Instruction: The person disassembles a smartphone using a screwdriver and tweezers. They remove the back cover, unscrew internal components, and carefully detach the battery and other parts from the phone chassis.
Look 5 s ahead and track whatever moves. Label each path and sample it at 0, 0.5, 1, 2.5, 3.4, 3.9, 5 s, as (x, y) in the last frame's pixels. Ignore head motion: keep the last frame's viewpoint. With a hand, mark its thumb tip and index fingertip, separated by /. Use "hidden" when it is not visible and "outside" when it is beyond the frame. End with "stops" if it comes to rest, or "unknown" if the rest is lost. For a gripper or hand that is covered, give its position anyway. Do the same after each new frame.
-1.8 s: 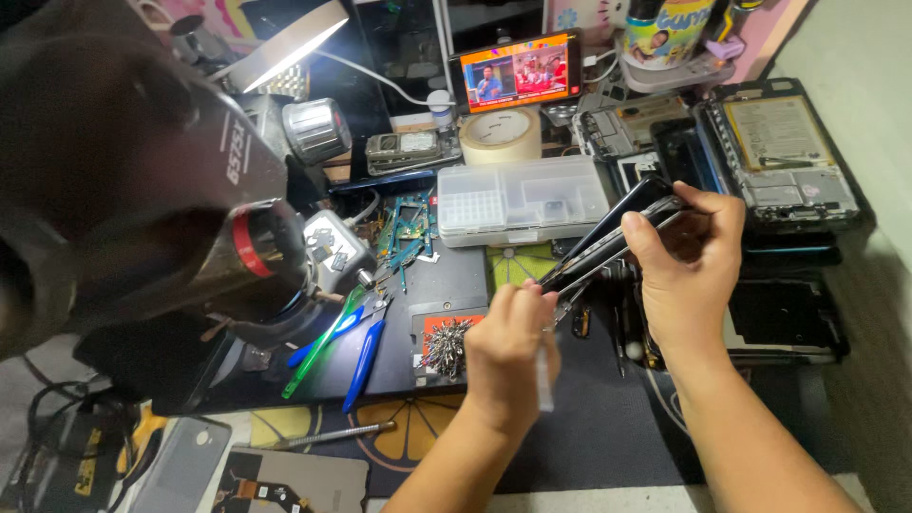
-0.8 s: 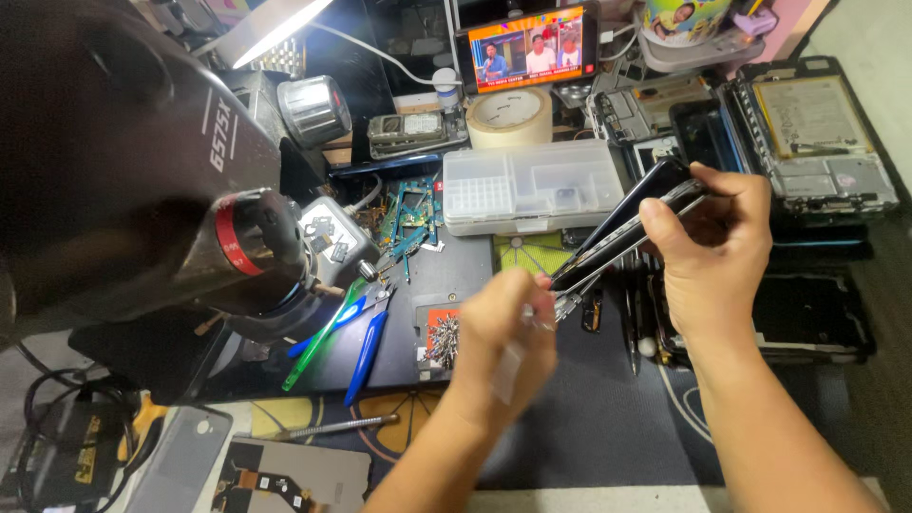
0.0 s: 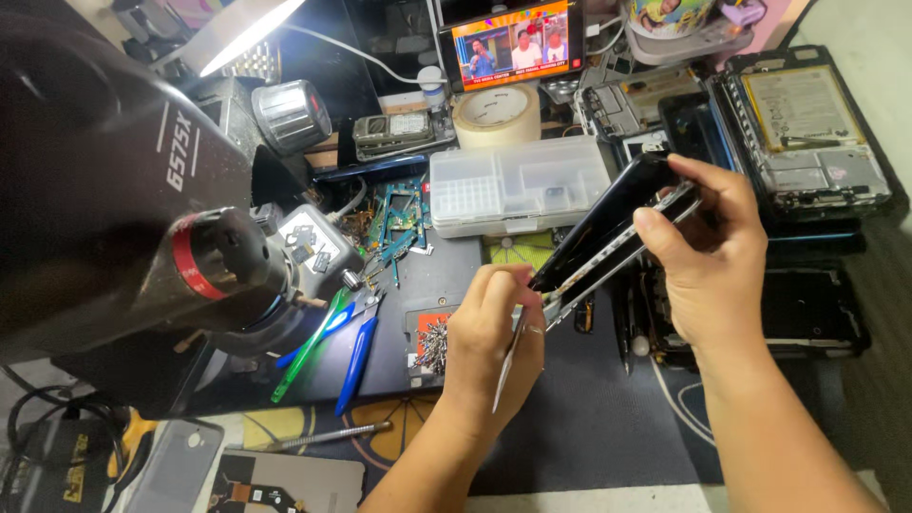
smartphone chassis: (621, 251) (632, 251) (649, 253) (642, 389) (758, 238) (747, 238) (797, 237)
black phone back cover: (600, 224) (597, 219) (567, 184) (557, 343) (546, 267) (568, 320) (533, 310)
thin metal pry tool: (509, 356) (526, 358) (480, 363) (443, 300) (580, 414) (667, 490) (605, 264)
black phone battery with tape patch: hidden hidden (658, 240) hidden (758, 234) (749, 235) (795, 236)
left hand: (531, 298)/(525, 286) (534, 311)/(536, 303) (514, 296)/(505, 295) (486, 288)/(490, 277) (566, 350)/(557, 335) (595, 406)/(588, 388) (580, 287)/(564, 283)
right hand: (637, 217)/(675, 166) (656, 220)/(677, 153) (731, 191)/(704, 145) (598, 371)/(549, 290) outside/(829, 160) outside/(814, 161) outside/(871, 153)

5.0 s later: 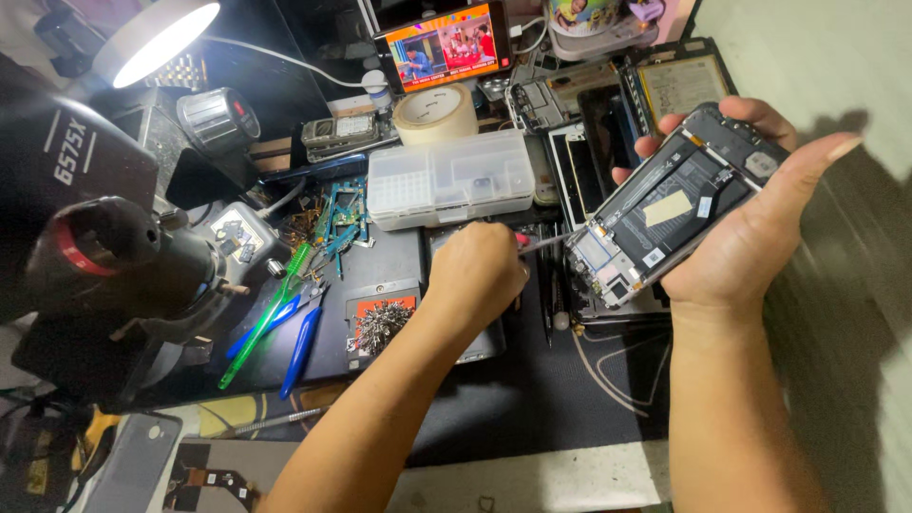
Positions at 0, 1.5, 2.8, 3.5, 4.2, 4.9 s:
smartphone chassis: (674, 208) (612, 236) (553, 239) (566, 227) (589, 210) (631, 194)
thin metal pry tool: (536, 247) (531, 383) (375, 270) (412, 287) (480, 291) (540, 226)
black phone battery with tape patch: (673, 207) (614, 231) (559, 228) (568, 217) (590, 203) (633, 187)
left hand: (513, 269)/(500, 266) (506, 367)/(500, 358) (400, 280)/(384, 278) (404, 281)/(406, 266) (453, 263)/(450, 278) (531, 244)/(530, 233)
right hand: (863, 159)/(729, 129) (759, 154)/(643, 154) (591, 192)/(533, 183) (642, 178)/(555, 182) (671, 183)/(585, 166) (727, 159)/(624, 133)

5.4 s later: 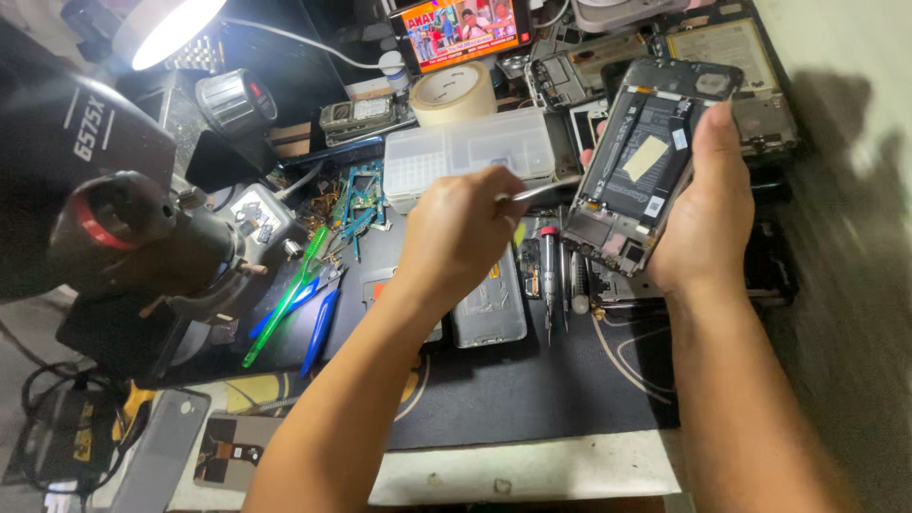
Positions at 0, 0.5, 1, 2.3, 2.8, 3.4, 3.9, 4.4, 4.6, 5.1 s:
smartphone chassis: (648, 164) (531, 244) (530, 253) stops
thin metal pry tool: (527, 194) (477, 336) (426, 295) (458, 299) (452, 297) (456, 297) (463, 308) (481, 323) (503, 341) (506, 340)
black phone battery with tape patch: (648, 157) (535, 231) (531, 242) stops
left hand: (519, 203)/(517, 195) (474, 289)/(460, 284) (427, 254)/(409, 262) (450, 273)/(443, 268) (449, 266)/(438, 265) (428, 281)/(439, 264) (443, 282)/(446, 267) (484, 297)/(470, 279) (492, 309)/(498, 279) (482, 314)/(475, 307)
right hand: (730, 106)/(645, 99) (586, 174)/(527, 189) (602, 180)/(526, 196) (576, 178)/(527, 194) (578, 179)/(532, 188) (581, 180)/(538, 190) (576, 185)/(539, 192) (562, 196)/(536, 198) (558, 200)/(534, 200) (561, 205)/(539, 203)

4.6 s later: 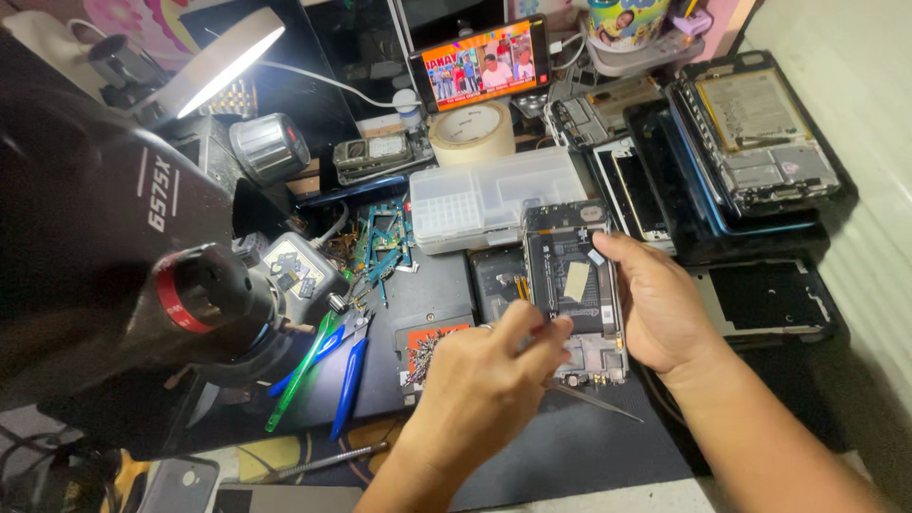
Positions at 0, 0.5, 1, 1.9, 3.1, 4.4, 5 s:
smartphone chassis: (574, 294) (574, 291) (574, 297) (571, 298) (562, 305) (586, 279) (588, 272)
thin metal pry tool: (573, 393) (571, 391) (572, 381) (567, 374) (583, 391) (461, 371) (517, 400)
black phone battery with tape patch: (576, 282) (576, 280) (574, 286) (571, 287) (563, 276) (589, 261) (588, 262)
left hand: (555, 358)/(561, 326) (540, 362)/(534, 356) (535, 363)/(539, 347) (538, 356)/(539, 339) (555, 361)/(568, 337) (512, 359)/(531, 350) (576, 374)/(592, 344)
right hand: (605, 238)/(578, 238) (605, 242)/(582, 241) (604, 245)/(584, 247) (595, 261)/(574, 243) (557, 285)/(549, 259) (626, 223)/(557, 227) (643, 212)/(581, 183)

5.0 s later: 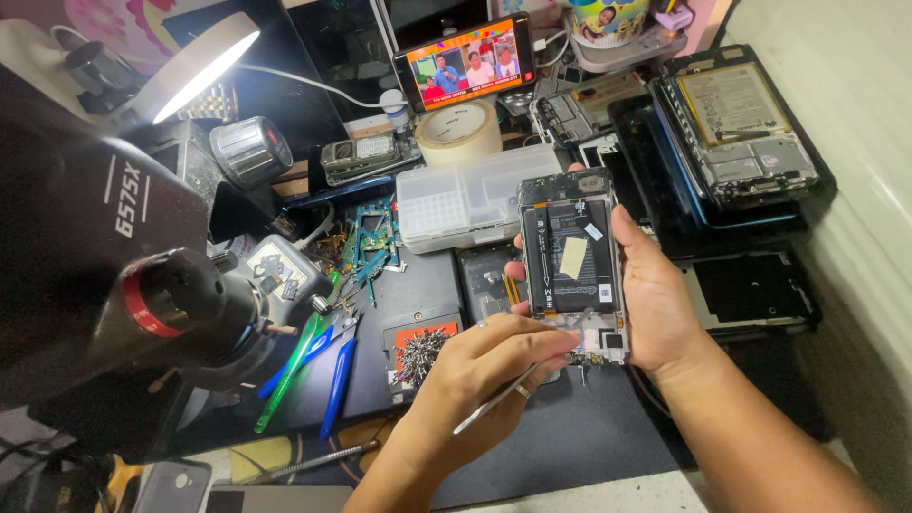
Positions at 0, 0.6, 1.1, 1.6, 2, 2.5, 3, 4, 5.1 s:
smartphone chassis: (573, 266) (568, 270) (590, 264) (584, 267) (587, 262) (554, 288) (544, 300) (552, 302) (576, 298)
thin metal pry tool: (502, 395) (499, 408) (551, 472) (540, 477) (435, 349) (426, 339) (426, 331) (442, 298) (436, 281)
black phone battery with tape patch: (573, 256) (568, 262) (595, 245) (589, 251) (591, 249) (557, 282) (545, 295) (552, 302) (579, 299)
left hand: (560, 368)/(574, 337) (560, 369)/(575, 345) (583, 383)/(602, 350) (586, 389)/(602, 360) (496, 332)/(455, 313) (460, 316)/(431, 315) (459, 309)/(432, 314) (444, 305)/(418, 302) (430, 280)/(400, 271)
right hand: (625, 206)/(565, 178) (622, 209)/(559, 181) (657, 206)/(560, 206) (657, 203)/(557, 204) (654, 197)/(553, 204) (609, 229)/(551, 187) (592, 252)/(541, 202) (594, 252)/(509, 268) (620, 238)/(527, 274)

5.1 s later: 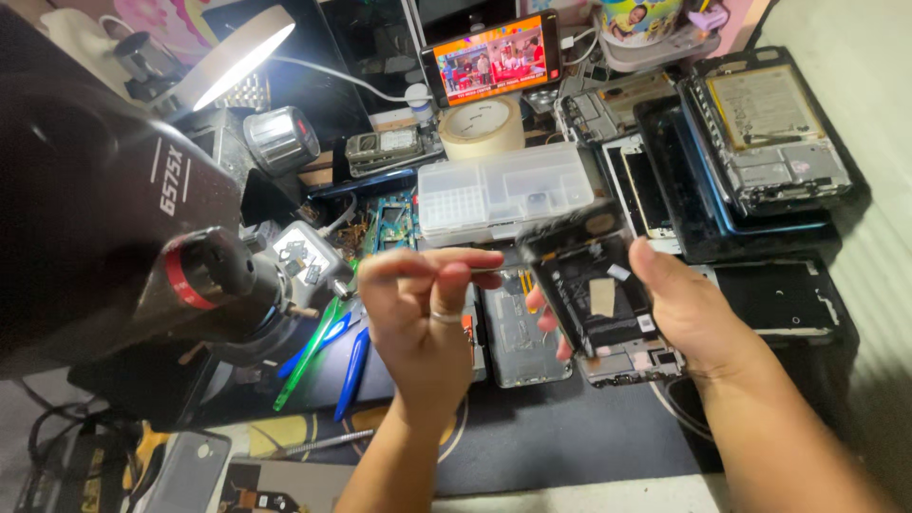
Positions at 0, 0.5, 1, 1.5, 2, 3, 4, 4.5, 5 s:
smartphone chassis: (598, 296) (591, 313) (583, 324) (600, 333) (593, 295) (577, 329) (582, 305) (612, 282) (616, 281)
thin metal pry tool: (463, 272) (421, 269) (442, 275) (464, 272) (443, 252) (447, 281) (449, 281) (442, 404) outside
black phone battery with tape patch: (601, 298) (591, 318) (584, 329) (602, 338) (596, 288) (578, 336) (587, 451) outside (559, 496)
left hand: (458, 271)/(428, 262) (451, 267)/(427, 258) (451, 265)/(433, 260) (468, 262)/(453, 256) (465, 242)/(439, 238) (458, 272)/(438, 263) (485, 276)/(467, 270) outside outside
right hand: (646, 239)/(550, 272) (621, 266)/(545, 296) (603, 285)/(539, 305) (614, 302)/(570, 333) (619, 227)/(542, 264) (598, 281)/(533, 310) (593, 255)/(538, 264) (625, 250)/(572, 235) (637, 247)/(578, 230)

